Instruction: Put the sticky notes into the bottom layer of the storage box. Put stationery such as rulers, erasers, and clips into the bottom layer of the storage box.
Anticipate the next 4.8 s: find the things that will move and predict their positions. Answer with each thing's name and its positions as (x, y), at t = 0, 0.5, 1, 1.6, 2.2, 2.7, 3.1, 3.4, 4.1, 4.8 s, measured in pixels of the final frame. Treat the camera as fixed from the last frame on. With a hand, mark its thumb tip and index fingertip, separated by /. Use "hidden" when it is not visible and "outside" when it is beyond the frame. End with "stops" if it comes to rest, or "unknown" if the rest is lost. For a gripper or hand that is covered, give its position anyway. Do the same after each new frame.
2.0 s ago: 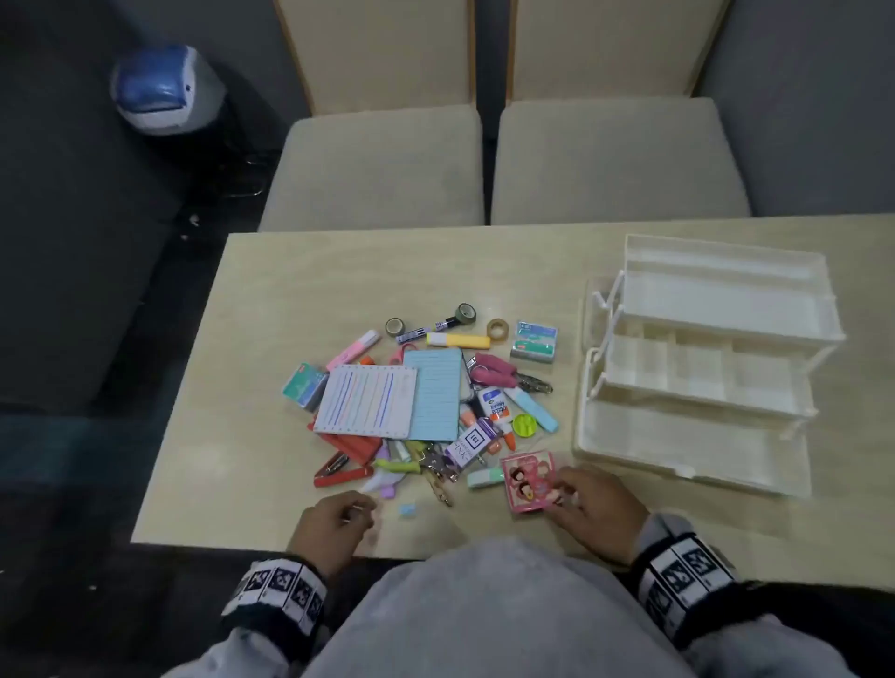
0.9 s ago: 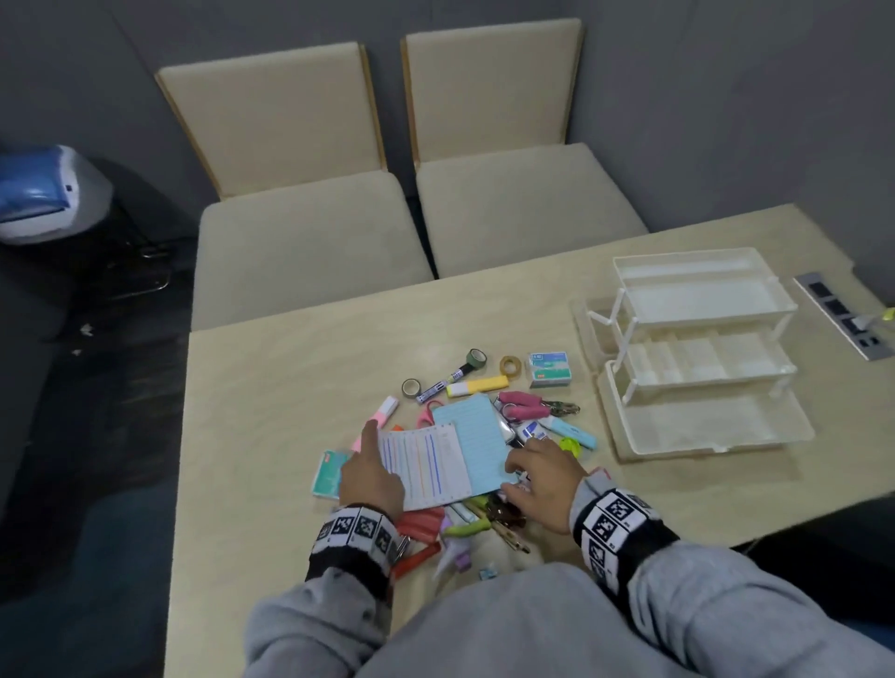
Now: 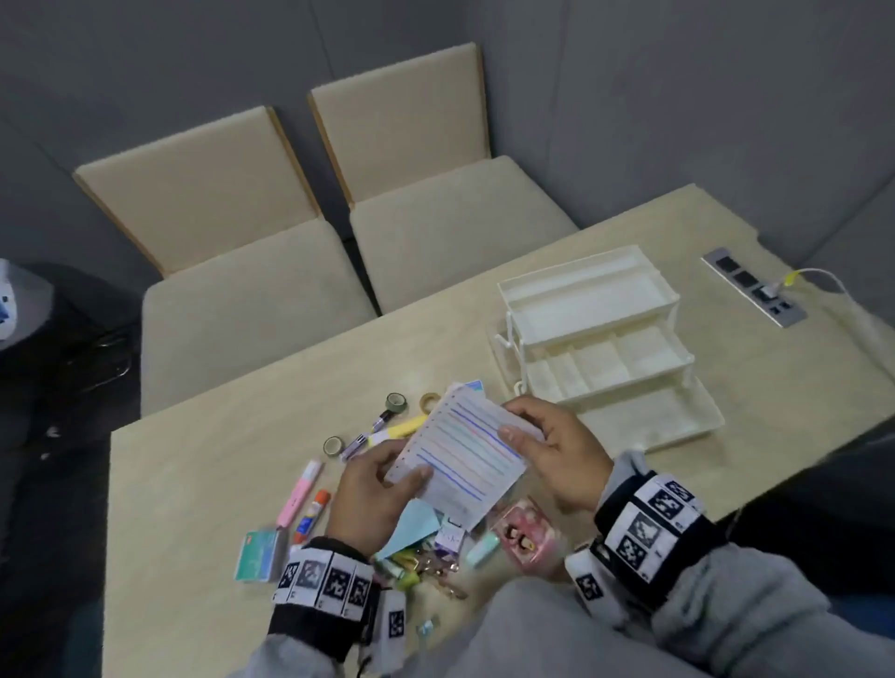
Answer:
white striped notepad: (464, 454) (644, 436) (581, 426) (573, 431) (576, 449) stops
light blue sticky note pad: (411, 527) (411, 527) (411, 527) (395, 494) (370, 487) (481, 472) (634, 426) (593, 422) (572, 427) (576, 430)
red whiteboard eraser: (321, 586) (321, 586) (321, 586) (321, 586) (321, 586) (321, 586) (321, 586) (321, 586) (321, 586) (312, 563)
left hand: (427, 469)/(418, 448) (424, 507)/(427, 497) (395, 542)/(400, 530) (393, 528)/(365, 500) (336, 513)/(342, 503) (392, 504)/(392, 481) (442, 551)/(454, 537) (462, 547)/(465, 535) (384, 573)/(394, 558) (318, 590)/(304, 552)
right hand: (500, 428)/(493, 424) (691, 422)/(682, 431) (620, 416)/(605, 418) (574, 453)/(578, 442) (459, 522)/(445, 482) (511, 449)/(502, 441) (677, 422)/(667, 424) (629, 418)/(622, 418) (595, 438)/(614, 429) (433, 552)/(438, 529)

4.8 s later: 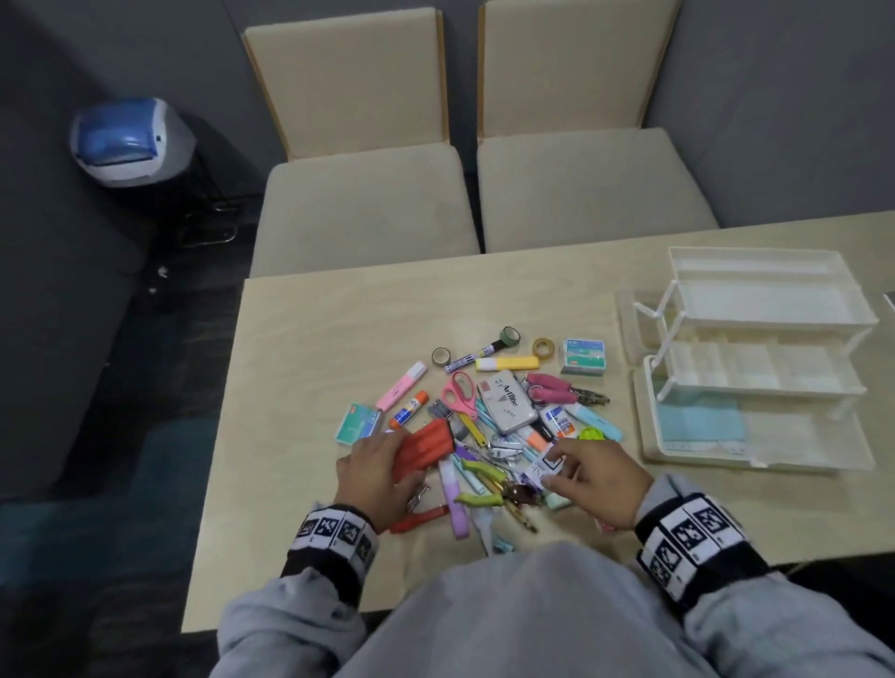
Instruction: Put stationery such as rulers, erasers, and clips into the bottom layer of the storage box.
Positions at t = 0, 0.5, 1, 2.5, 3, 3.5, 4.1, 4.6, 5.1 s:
red whiteboard eraser: (422, 447) (472, 452) (730, 421) (664, 414) stops
pink cartoon box: (605, 498) (605, 498) (605, 498) (607, 499) (605, 505) (745, 439) (696, 410) stops
white Artline stamp pad: (506, 401) (506, 401) (506, 401) (506, 401) (509, 396) (496, 405) (555, 428) (618, 435) (748, 447)
left hand: (418, 472)/(411, 437) (455, 438)/(477, 451) (461, 487)/(461, 473) (540, 461)/(541, 444) (524, 415)/(492, 393) (493, 415)/(492, 419) (547, 446)/(550, 432) (608, 451)/(618, 432) (714, 434)/(733, 400)
right hand: (541, 478)/(545, 461) (503, 435)/(492, 417) (749, 465)/(758, 437) (626, 486)/(619, 467) (629, 511)/(626, 489) (755, 437)/(759, 425) (733, 418)/(723, 422) (733, 416)/(720, 410) (767, 448)/(759, 438)

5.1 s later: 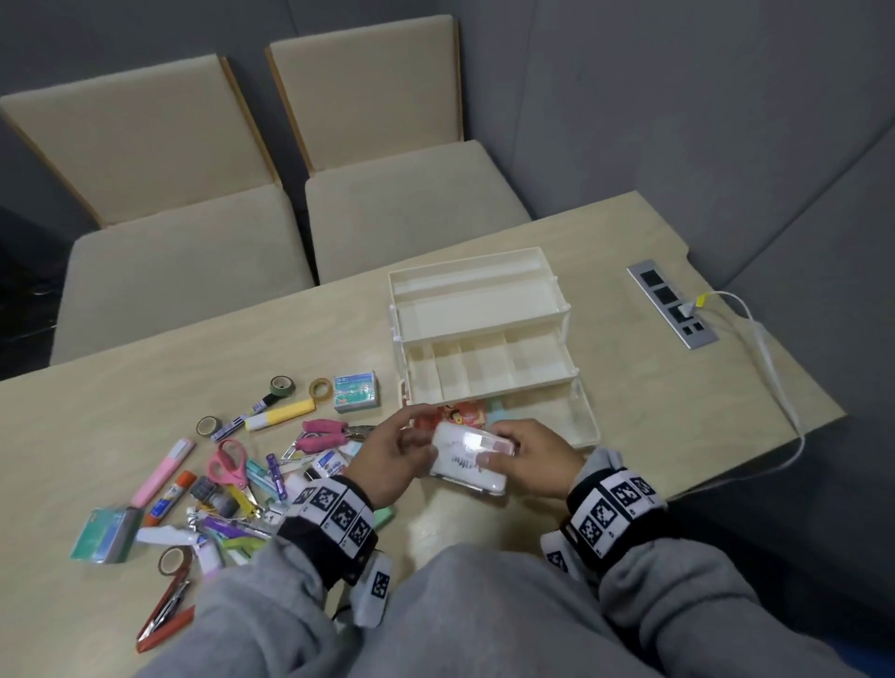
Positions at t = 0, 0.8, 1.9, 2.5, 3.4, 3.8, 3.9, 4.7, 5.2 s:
white Artline stamp pad: (471, 457) (505, 416) stops
small purple and white box: hidden hidden (310, 524) (345, 481) (545, 415) (541, 401) stops
green-handled hole punch: (253, 559) (253, 559) (253, 559) (258, 567) (305, 493) (389, 468) (399, 469) (493, 447) (495, 423)
left hand: (430, 454)/(440, 416) (420, 493)/(447, 478) (199, 553)/(219, 537) (236, 592)/(256, 540) (317, 520)/(310, 487) (392, 484)/(389, 475) (404, 488)/(402, 475) (485, 475)/(480, 430) (451, 474)/(451, 451)
right hand: (479, 455)/(477, 446) (521, 420)/(526, 415) (325, 519)/(301, 498) (347, 495)/(351, 489) (542, 414)/(561, 425) (533, 412)/(550, 404) (536, 410)/(546, 408) (515, 442)/(510, 425) (538, 426)/(526, 413)

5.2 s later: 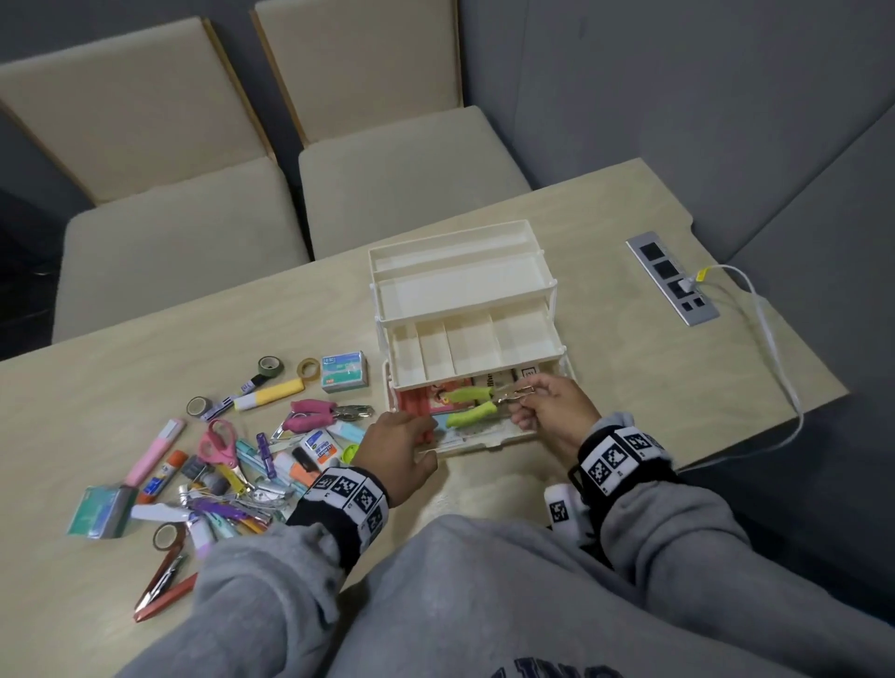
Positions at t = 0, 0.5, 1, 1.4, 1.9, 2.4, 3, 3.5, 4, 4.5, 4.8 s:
green-handled hole punch: (482, 403) (469, 395) (455, 392) stops
pink-handled hole punch: (317, 415) (317, 415) (317, 415) (317, 415) (317, 415) (320, 409) (419, 414) (456, 410) (461, 409) (463, 411) (466, 415)
left hand: (433, 455)/(435, 431) (429, 463)/(433, 423) (418, 472)/(429, 447) (281, 494)/(292, 481) (240, 457)/(246, 437) (284, 418)/(296, 419) (384, 432)/(392, 434) (431, 421)/(446, 416) (432, 425)/(440, 435) (429, 418)/(427, 416) (434, 414)/(443, 403)
right hand: (525, 406)/(513, 392) (495, 387)/(491, 375) (469, 387)/(473, 380) (448, 402)/(442, 399) (443, 401)/(444, 399) (443, 470)/(445, 470) (445, 411)/(443, 402) (493, 393)/(484, 394) (494, 408)/(486, 395) (488, 407)/(483, 402) (485, 415)/(475, 403)

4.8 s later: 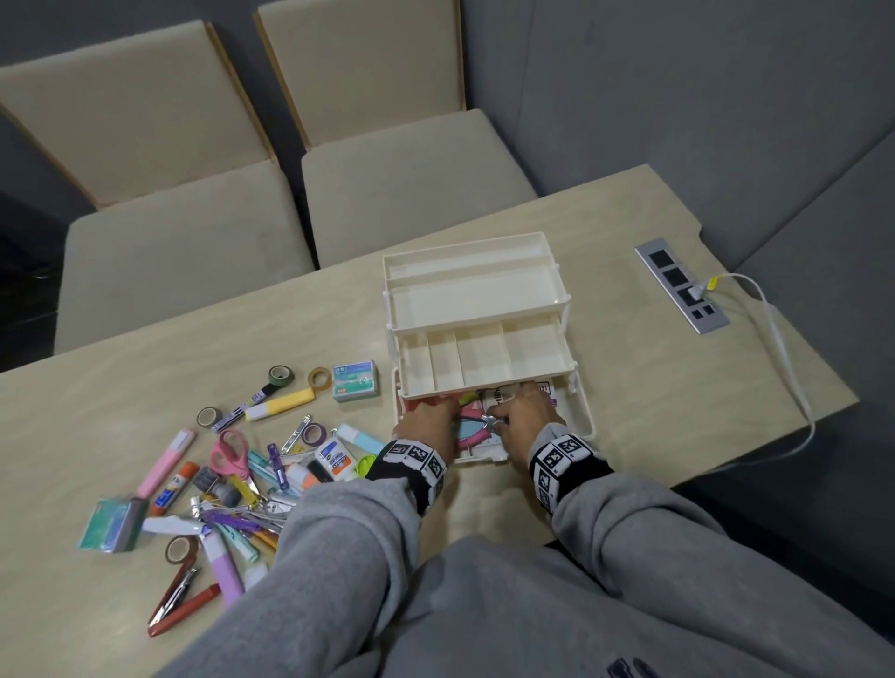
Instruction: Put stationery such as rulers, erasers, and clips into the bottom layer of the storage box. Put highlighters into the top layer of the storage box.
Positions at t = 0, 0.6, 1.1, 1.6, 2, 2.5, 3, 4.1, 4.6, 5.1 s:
green highlighter: (372, 515) (372, 515) (372, 515) (366, 527) (370, 514) (439, 398) (540, 287) (504, 272) stops
purple highlighter: (222, 565) (222, 565) (222, 565) (222, 565) (215, 580) (203, 552) (305, 416) (496, 306) (495, 289) (514, 287)
left hand: (448, 425)/(456, 413) (463, 434)/(451, 436) (251, 506)/(267, 495) (194, 583)/(207, 565) (224, 562)/(210, 544) (219, 558)/(197, 531) (302, 423)/(282, 410) (478, 299)/(483, 291) (284, 387)/(293, 375) (213, 552)/(227, 539)
right hand: (499, 426)/(489, 413) (500, 428)/(484, 415) (343, 479)/(352, 469) (367, 531)/(360, 525) (362, 553)/(371, 525) (433, 417)/(435, 402) (554, 288)/(546, 275) (506, 293)/(502, 292) (487, 310)/(507, 307) (348, 408)/(352, 390)

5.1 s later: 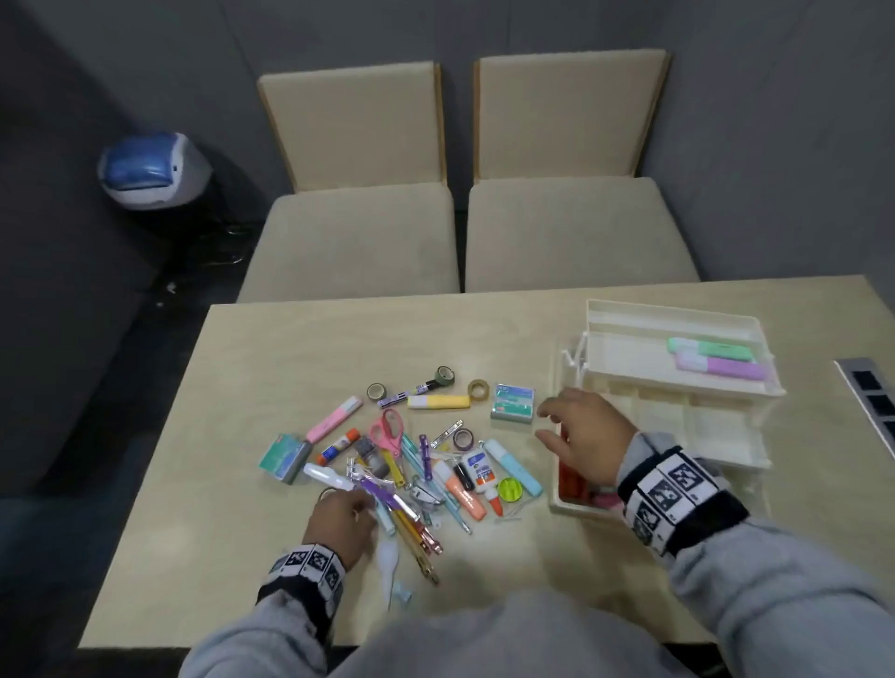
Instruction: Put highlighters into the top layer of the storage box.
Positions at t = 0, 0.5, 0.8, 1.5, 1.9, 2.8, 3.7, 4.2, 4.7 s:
blue highlighter: (513, 467) (497, 453) (500, 454) (518, 440) (636, 396) (708, 379) (714, 382) stops
yellow highlighter: (439, 401) (439, 401) (444, 399) (449, 405) (481, 378) (644, 350) (644, 337) (627, 340) (627, 340)
left hand: (365, 514)/(377, 507) (374, 430)/(388, 435) (408, 402)/(423, 388) (424, 408)/(432, 396) (477, 393)/(467, 393) (628, 344)/(634, 332) (660, 364)/(648, 341) (413, 461)/(420, 453) (315, 476)/(321, 464)
right hand: (538, 430)/(539, 414) (506, 465)/(509, 444) (515, 464)/(514, 451) (524, 450)/(527, 435) (648, 401)/(645, 393) (731, 401)/(726, 401) (721, 420)/(722, 383) (585, 433)/(584, 421) (466, 519)/(472, 499)

